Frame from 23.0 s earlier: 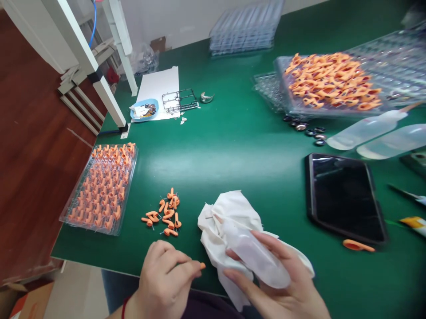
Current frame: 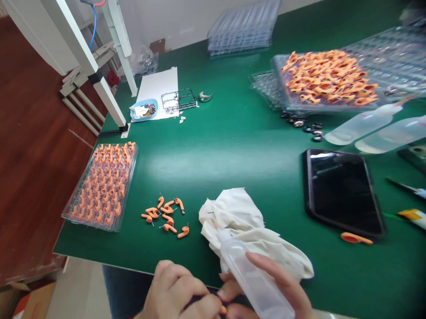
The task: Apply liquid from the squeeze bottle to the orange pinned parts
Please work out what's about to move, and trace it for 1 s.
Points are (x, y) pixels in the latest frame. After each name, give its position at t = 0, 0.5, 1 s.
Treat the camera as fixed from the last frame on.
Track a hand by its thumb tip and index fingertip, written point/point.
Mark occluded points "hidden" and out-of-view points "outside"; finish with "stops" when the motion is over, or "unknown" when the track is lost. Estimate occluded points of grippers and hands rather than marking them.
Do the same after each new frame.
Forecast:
orange pinned part: (223, 310) outside (208, 277)
left hand: (216, 303)/(216, 304) outside/(221, 315) (202, 276)/(209, 274)

